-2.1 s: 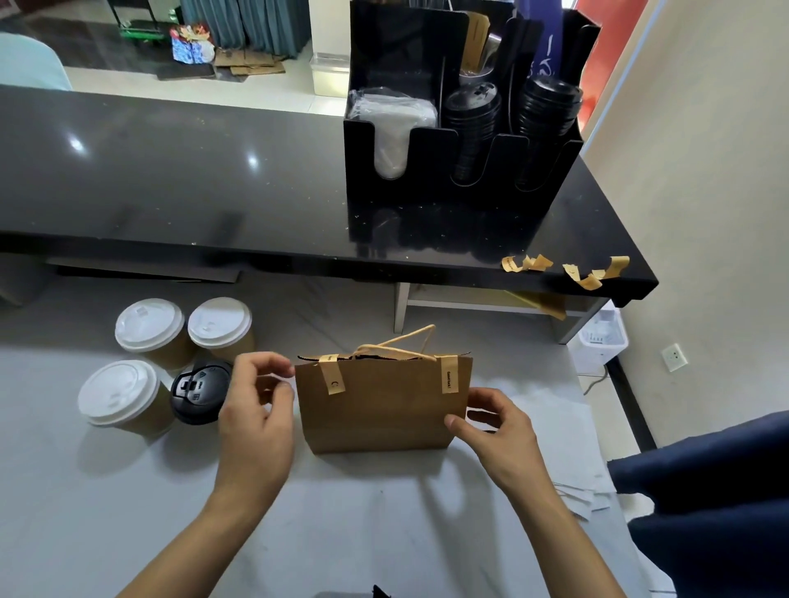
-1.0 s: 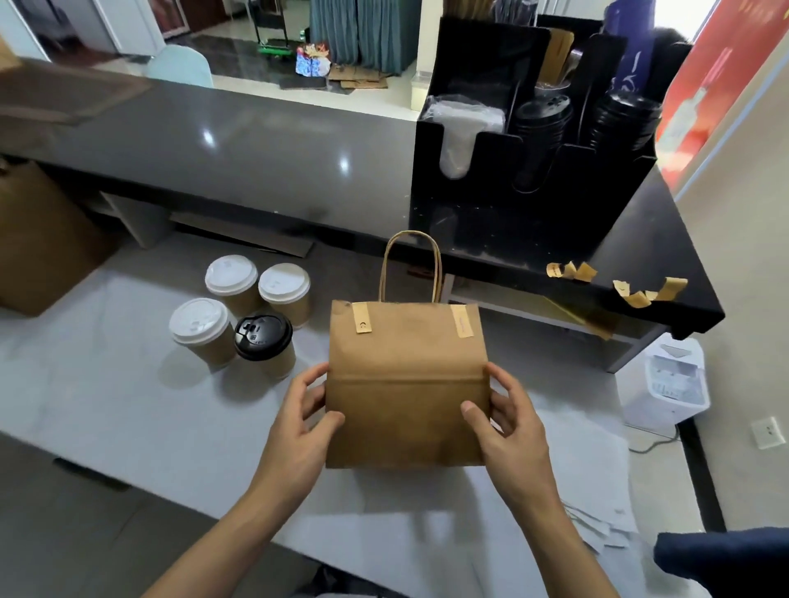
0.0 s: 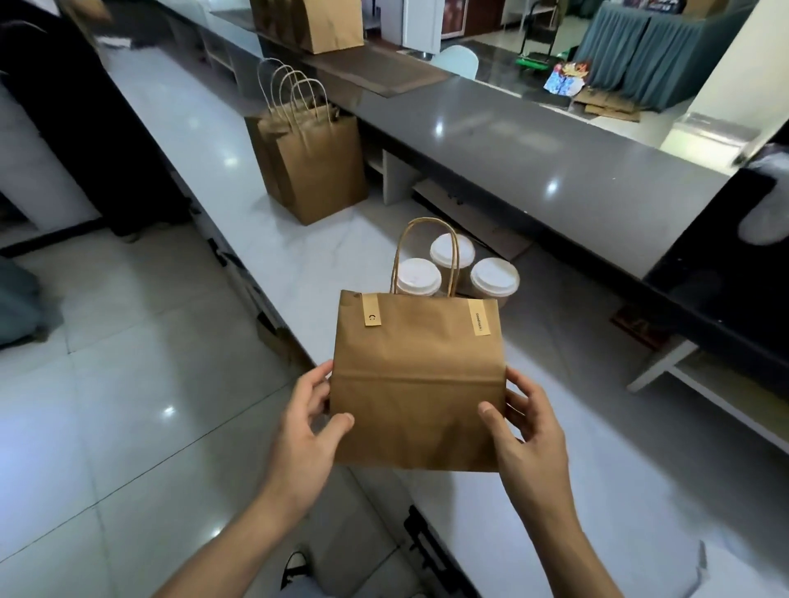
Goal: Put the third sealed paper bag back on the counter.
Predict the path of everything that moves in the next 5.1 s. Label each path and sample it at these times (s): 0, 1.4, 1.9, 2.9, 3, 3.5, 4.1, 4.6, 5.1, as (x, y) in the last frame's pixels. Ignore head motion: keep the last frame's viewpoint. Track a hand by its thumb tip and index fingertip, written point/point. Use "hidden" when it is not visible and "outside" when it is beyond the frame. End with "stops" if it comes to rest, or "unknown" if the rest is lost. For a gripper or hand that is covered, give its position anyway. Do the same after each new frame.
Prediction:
sealed brown paper bag: (419, 381) (135, 291) (156, 216) (146, 132) (144, 125) (168, 75) (213, 15) (266, 12) (296, 24)
left hand: (341, 416)/(335, 364) (70, 323)/(53, 290) (106, 241)/(95, 217) (97, 140)/(95, 121) (95, 129)/(93, 110) (125, 78)/(119, 55) (164, 18)/outside (230, 28)/outside (263, 42)/(262, 13)
right hand: (478, 406)/(494, 369) (179, 283)/(187, 256) (192, 205)/(199, 189) (173, 125)/(177, 111) (172, 117)/(176, 103) (194, 66)/(201, 54) outside (299, 4)/outside (329, 23)/(339, 14)

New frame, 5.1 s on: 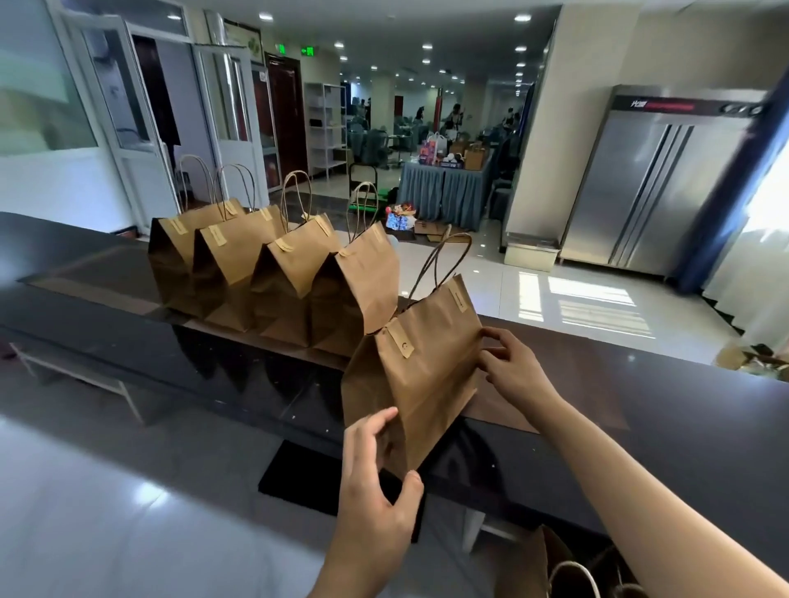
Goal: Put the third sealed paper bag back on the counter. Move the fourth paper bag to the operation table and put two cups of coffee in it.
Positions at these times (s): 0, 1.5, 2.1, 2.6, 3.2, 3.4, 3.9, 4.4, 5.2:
sealed brown paper bag: (413, 374) (410, 308) stops
open brown paper bag with cup tray: (545, 568) (545, 568) (545, 568) (545, 568) (545, 568) outside outside outside outside
left hand: (413, 471)/(398, 411) (443, 382)/(439, 336) (469, 399)/(474, 356) (547, 463)/(560, 421) (562, 558)/(585, 545) (559, 581)/(582, 566) (536, 591)/outside (517, 590)/(517, 596) outside
right hand: (480, 356)/(478, 330) (449, 305)/(442, 308) (491, 310)/(486, 314) (611, 349)/(597, 350) outside/(788, 520) outside outside outside outside

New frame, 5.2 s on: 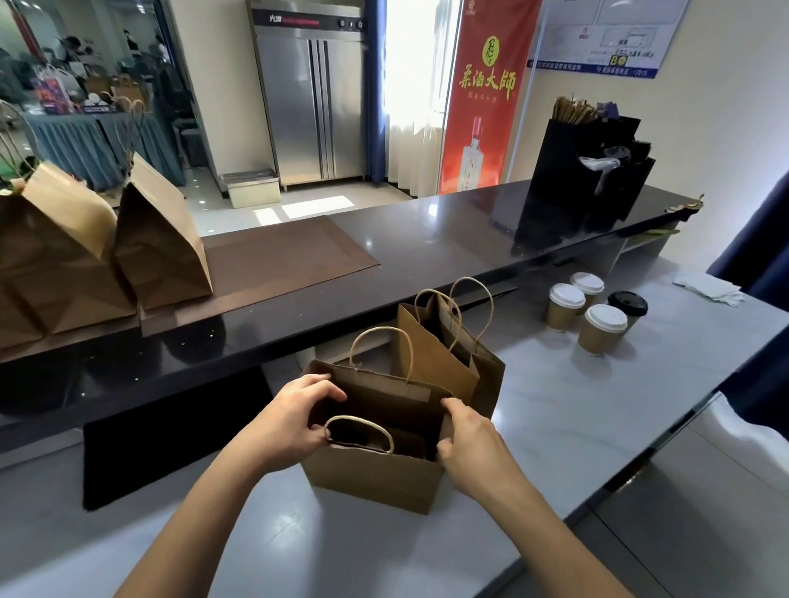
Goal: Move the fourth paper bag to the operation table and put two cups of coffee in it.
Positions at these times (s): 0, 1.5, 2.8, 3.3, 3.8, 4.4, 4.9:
open brown paper bag with cup tray: (377, 438) (544, 500) (626, 437) (596, 411) (560, 409) (562, 398) (566, 400)
left hand: (325, 429)/(348, 396) (594, 515)/(625, 458) (736, 385)/(743, 350) (705, 353)/(704, 320) (701, 357)/(687, 313) (705, 351)/(687, 309) (713, 349)/(696, 306)
right hand: (442, 433)/(445, 387) (758, 528)/(736, 474) outside (769, 345)/(749, 322) (724, 323)/(700, 307) (697, 309)/(681, 301) (668, 284)/(663, 273)

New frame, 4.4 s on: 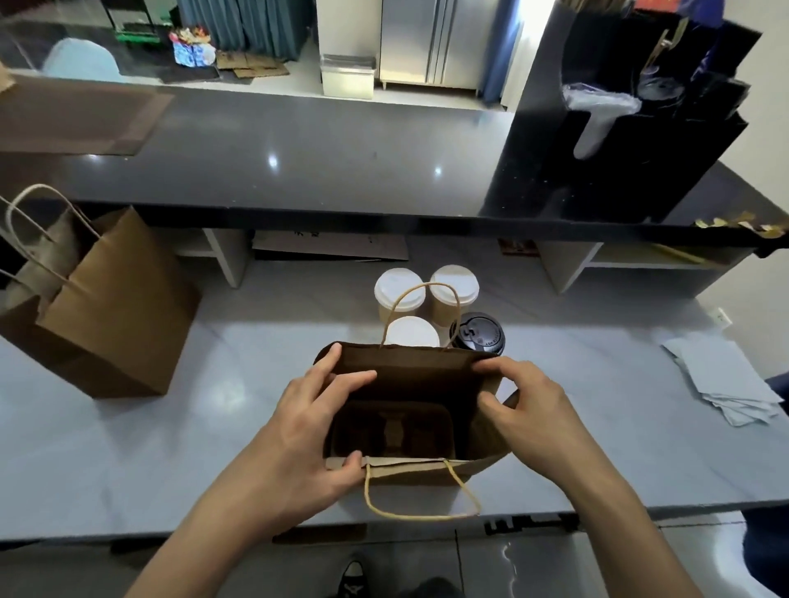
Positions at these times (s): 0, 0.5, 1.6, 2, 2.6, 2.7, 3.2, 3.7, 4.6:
open brown paper bag with cup tray: (409, 414) (430, 413) (477, 410) (488, 409) (491, 425) (490, 427) (482, 414) stops
coffee cup with black lid: (476, 337) (476, 337) (517, 311) (596, 275) (515, 380) (505, 391) (431, 420) (414, 428) (418, 426)
left hand: (367, 455)/(380, 375) (390, 459)/(404, 378) (441, 459)/(449, 381) (457, 456)/(454, 369) (451, 454)/(444, 345) (451, 456)/(441, 345) (458, 461)/(439, 345) stops
right hand: (481, 389)/(471, 363) (493, 331)/(504, 310) (511, 318)/(532, 282) (626, 270)/(621, 216) (538, 422)/(508, 321) (511, 438)/(481, 341) (443, 448)/(409, 373) (430, 447)/(396, 389) (431, 447)/(402, 394)

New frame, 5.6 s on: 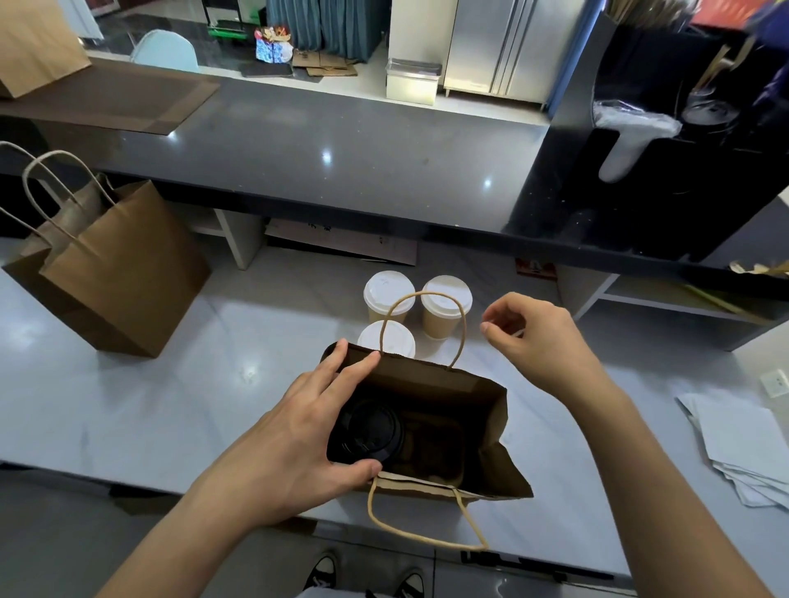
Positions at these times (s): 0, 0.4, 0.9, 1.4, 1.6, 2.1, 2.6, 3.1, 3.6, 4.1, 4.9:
open brown paper bag with cup tray: (422, 424) (419, 420) (421, 415) (421, 413) (420, 413) (419, 422) (408, 423) (406, 422) (403, 422) stops
coffee cup with white lid: (445, 305) (445, 302) (442, 301) (461, 306) (487, 307) (578, 326) (459, 409) (456, 416) (434, 422) (434, 433) (431, 434)
right hand: (484, 325)/(485, 320) (440, 307)/(458, 280) (424, 313)/(457, 275) (444, 313)/(477, 278) (466, 311)/(505, 277) (575, 338)/(612, 271) (465, 465)/(464, 355) (456, 452)/(445, 369) (440, 453)/(423, 377) (435, 445)/(427, 385) (449, 434)/(437, 396)

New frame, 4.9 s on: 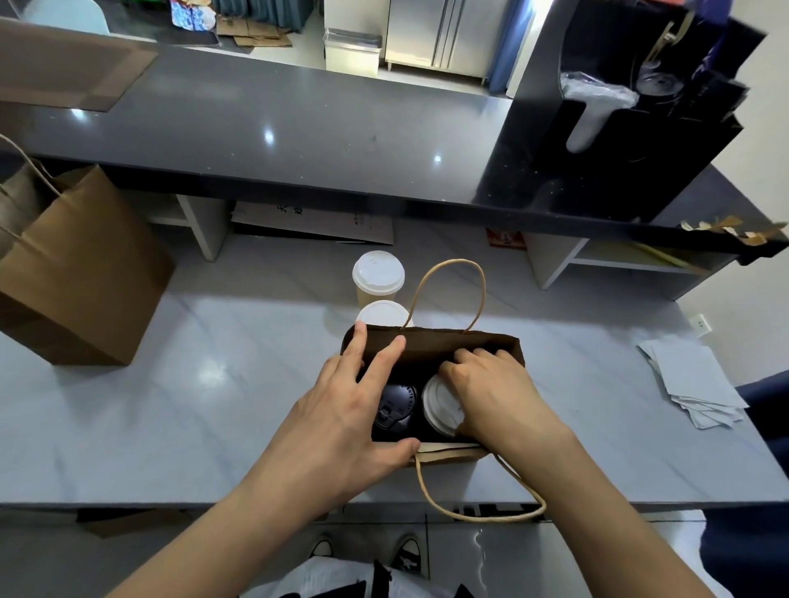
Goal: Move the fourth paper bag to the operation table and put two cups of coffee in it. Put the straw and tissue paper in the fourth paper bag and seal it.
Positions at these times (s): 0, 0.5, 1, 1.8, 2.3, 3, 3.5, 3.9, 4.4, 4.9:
open brown paper bag with cup tray: (432, 395) (427, 400) (458, 417) (655, 486) (713, 476) (678, 377) (668, 336) (672, 324) (683, 325) (688, 320)
coffee cup with white lid: (446, 404) (451, 410) (488, 407) stops
left hand: (421, 441)/(407, 329) (417, 454)/(405, 340) (436, 470)/(440, 356) (652, 533)/(646, 413) (711, 519)/(705, 409) (676, 411)/(669, 319) (671, 368)/(653, 284) (662, 354)/(648, 279) (666, 357)/(654, 283) (680, 356)/(654, 286)
right hand: (462, 402)/(446, 368) (456, 415)/(453, 366) (552, 431)/(545, 401) (754, 502)/(734, 449) outside/(785, 431) (759, 397)/(745, 348) (739, 345)/(721, 302) (724, 325)/(709, 291) (742, 325)/(729, 307) (679, 390)/(680, 379)

